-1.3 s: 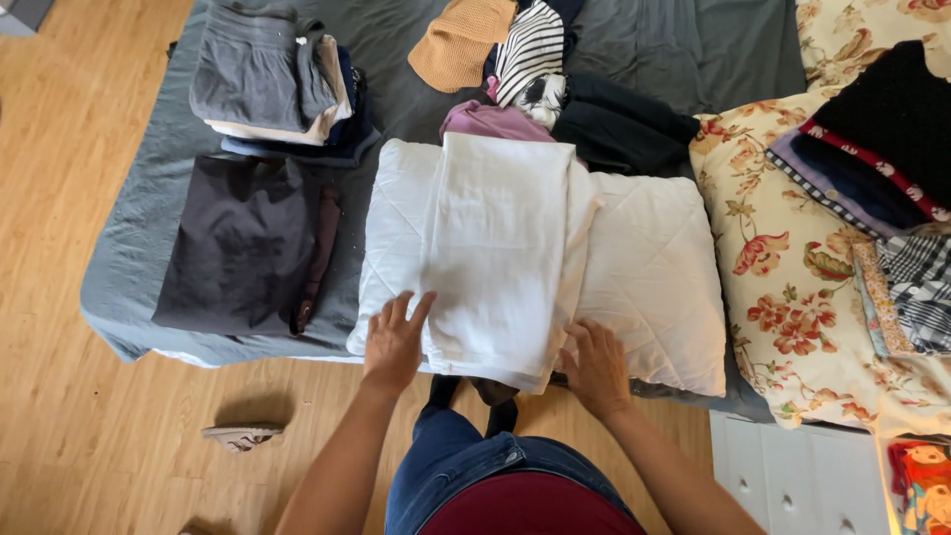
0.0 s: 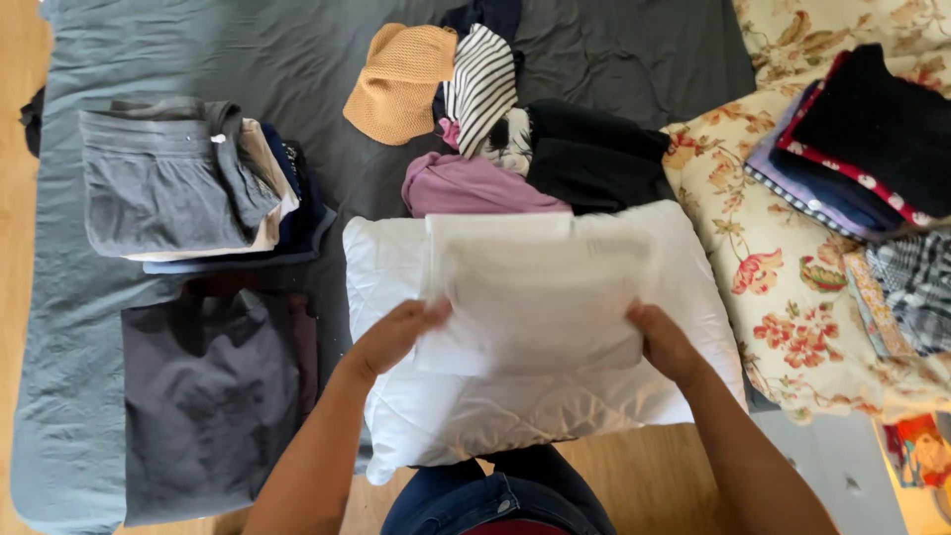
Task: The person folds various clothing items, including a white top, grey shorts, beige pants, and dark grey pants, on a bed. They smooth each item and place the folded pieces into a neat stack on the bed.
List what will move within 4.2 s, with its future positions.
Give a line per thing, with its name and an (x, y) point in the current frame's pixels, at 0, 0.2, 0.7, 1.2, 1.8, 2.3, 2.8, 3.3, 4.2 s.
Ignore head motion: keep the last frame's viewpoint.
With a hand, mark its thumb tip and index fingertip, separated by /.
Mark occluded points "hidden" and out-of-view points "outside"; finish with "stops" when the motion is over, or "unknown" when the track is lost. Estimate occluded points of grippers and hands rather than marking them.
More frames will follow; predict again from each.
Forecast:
white pants: (535, 294) (525, 286) (516, 318) (517, 312) (510, 310) (498, 315) (500, 303) stops
left hand: (448, 320)/(450, 321) (428, 285)/(439, 301) (460, 344)/(455, 339) (448, 324)/(439, 325) (434, 311)/(422, 317) (458, 328)/(406, 298) (501, 326)/(499, 285) (511, 273)/(498, 238) (516, 265)/(501, 228)
right hand: (598, 343)/(582, 305) (631, 268)/(582, 282) (571, 339)/(582, 329) (616, 331)/(611, 317) (600, 371)/(599, 339) (547, 362)/(572, 354) (506, 343)/(515, 306) (549, 294)/(554, 272) (607, 201)/(613, 178)

